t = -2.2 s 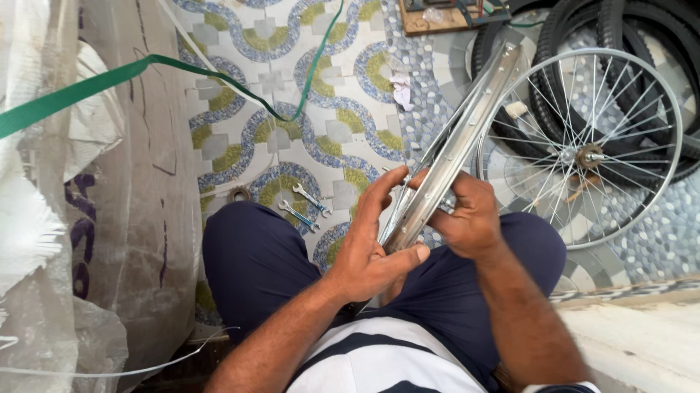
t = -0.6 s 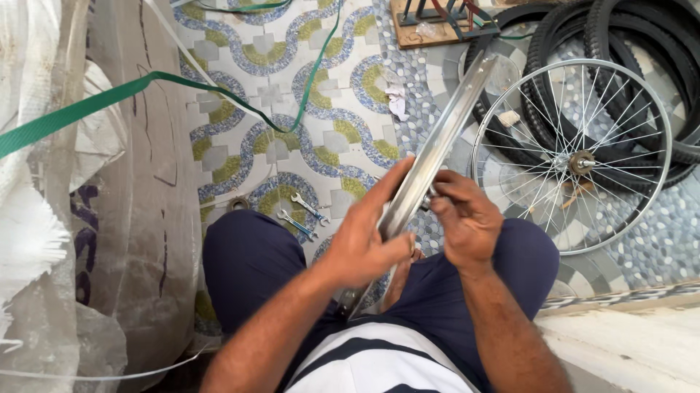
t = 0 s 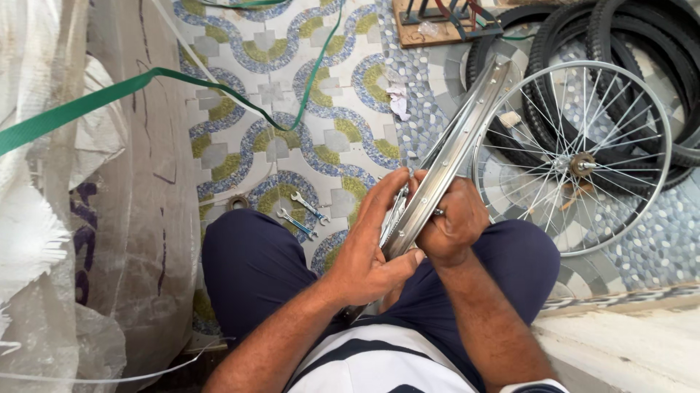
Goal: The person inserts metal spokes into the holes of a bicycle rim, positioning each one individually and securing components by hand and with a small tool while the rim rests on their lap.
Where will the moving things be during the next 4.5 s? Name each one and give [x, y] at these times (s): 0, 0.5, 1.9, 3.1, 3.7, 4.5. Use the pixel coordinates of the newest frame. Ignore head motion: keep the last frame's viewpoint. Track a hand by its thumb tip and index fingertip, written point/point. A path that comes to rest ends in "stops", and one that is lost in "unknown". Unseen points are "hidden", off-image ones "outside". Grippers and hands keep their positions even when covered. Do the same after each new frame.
silver spoked bicycle wheel: [428, 193] [425, 194] [422, 195] [413, 197] [426, 200] [415, 194]
left hand: [413, 259]/[399, 172] [416, 254]/[389, 171] [405, 258]/[395, 172] [406, 241]/[403, 161] [412, 265]/[404, 186] [406, 262]/[399, 189]
right hand: [408, 182]/[429, 192] [399, 194]/[412, 179] [399, 197]/[408, 170] [440, 210]/[445, 195] [405, 200]/[428, 200] [406, 224]/[403, 200]

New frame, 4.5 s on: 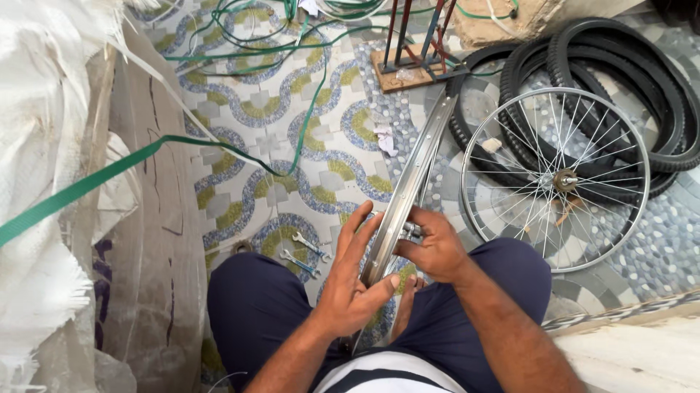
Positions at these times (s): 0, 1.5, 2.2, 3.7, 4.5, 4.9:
right hand: [393, 245]/[387, 223] [386, 217]/[408, 214] [391, 219]/[413, 218] [389, 221]/[411, 222] [397, 221]/[418, 226] [405, 232]/[390, 206]

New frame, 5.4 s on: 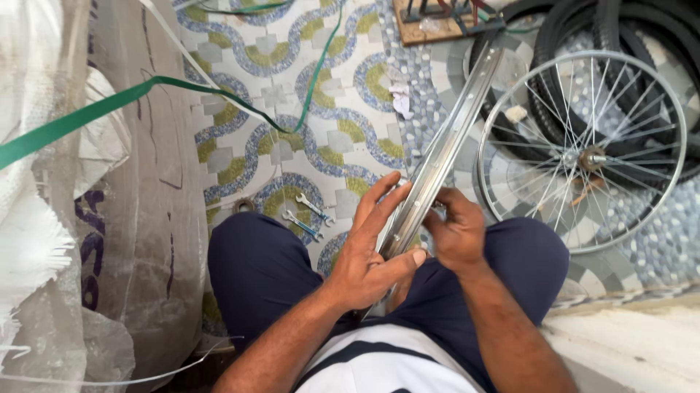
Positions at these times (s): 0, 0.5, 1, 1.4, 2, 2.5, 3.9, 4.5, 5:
silver spoked bicycle wheel: [423, 194] [425, 196] [407, 190] [414, 198] [416, 199] [416, 203] [424, 197] [425, 198] [417, 196]
left hand: [418, 257]/[405, 186] [418, 258]/[406, 189] [414, 206]/[408, 122] [409, 260]/[395, 181] [419, 259]/[403, 181] [417, 261]/[400, 187] [411, 265]/[406, 190] [412, 262]/[407, 186] [441, 195]/[430, 115]
right hand: [421, 210]/[422, 191] [406, 198]/[431, 200] [433, 207]/[434, 194] [429, 190]/[413, 182] [429, 222]/[434, 207] [427, 229]/[409, 199] [398, 199]/[404, 176] [405, 200]/[426, 194] [419, 216]/[423, 201]

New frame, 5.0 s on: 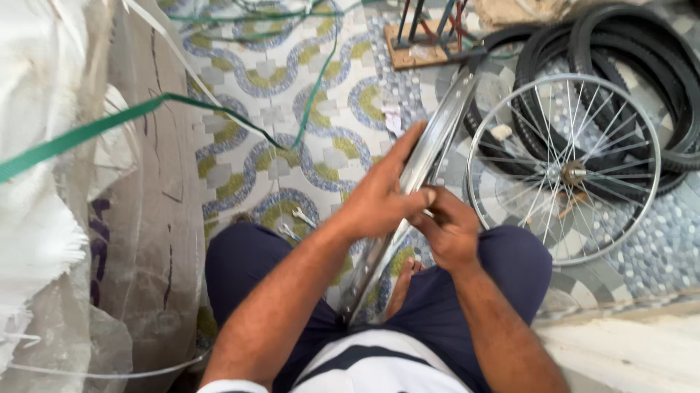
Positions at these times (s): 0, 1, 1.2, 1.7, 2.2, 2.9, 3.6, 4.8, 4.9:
left hand: [431, 194]/[420, 119] [403, 262]/[395, 189] [403, 260]/[389, 186] [399, 255]/[375, 180] [403, 257]/[383, 180] [405, 260]/[386, 184] [407, 260]/[391, 187] stops
right hand: [412, 217]/[415, 202] [408, 215]/[412, 195] [425, 216]/[410, 185] [410, 208]/[408, 191] [391, 195]/[420, 204] [395, 199]/[425, 206] [401, 198]/[427, 203] [429, 217]/[411, 190] [417, 231]/[410, 198]

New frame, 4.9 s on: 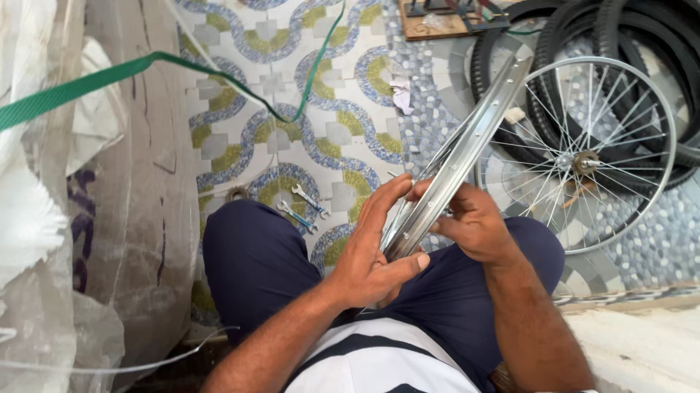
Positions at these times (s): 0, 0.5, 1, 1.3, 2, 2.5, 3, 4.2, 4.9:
silver spoked bicycle wheel: [433, 195] [435, 195] [419, 192] [424, 191] [422, 189] [439, 191] [424, 189] stops
left hand: [420, 260]/[403, 181] [422, 260]/[407, 177] [409, 243]/[409, 161] [409, 258]/[409, 176] [408, 262]/[391, 172] [416, 262]/[396, 172] [409, 254]/[389, 166] [413, 258]/[394, 173] [414, 253]/[393, 174]
right hand: [428, 226]/[421, 190] [417, 208]/[433, 198] [443, 208]/[450, 190] [441, 185]/[421, 173] [386, 200]/[402, 186] [411, 186]/[431, 191] [410, 207]/[427, 180] [407, 193]/[425, 185] [403, 204]/[423, 180]

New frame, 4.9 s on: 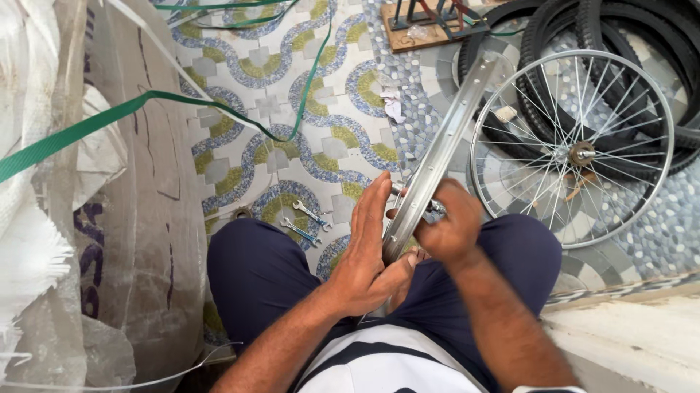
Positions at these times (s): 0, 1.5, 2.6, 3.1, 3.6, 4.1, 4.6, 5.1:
left hand: [409, 258]/[382, 182] [413, 253]/[407, 183] [424, 204]/[414, 129] [410, 260]/[406, 184] [413, 263]/[402, 189] [419, 262]/[411, 187] [422, 266]/[413, 192] [411, 253]/[402, 183]
right hand: [396, 210]/[412, 187] [431, 227]/[436, 208] [413, 203]/[412, 211] [437, 199]/[424, 186] [415, 236]/[425, 215] [430, 221]/[419, 189] [437, 221]/[430, 192] [406, 199]/[403, 176]

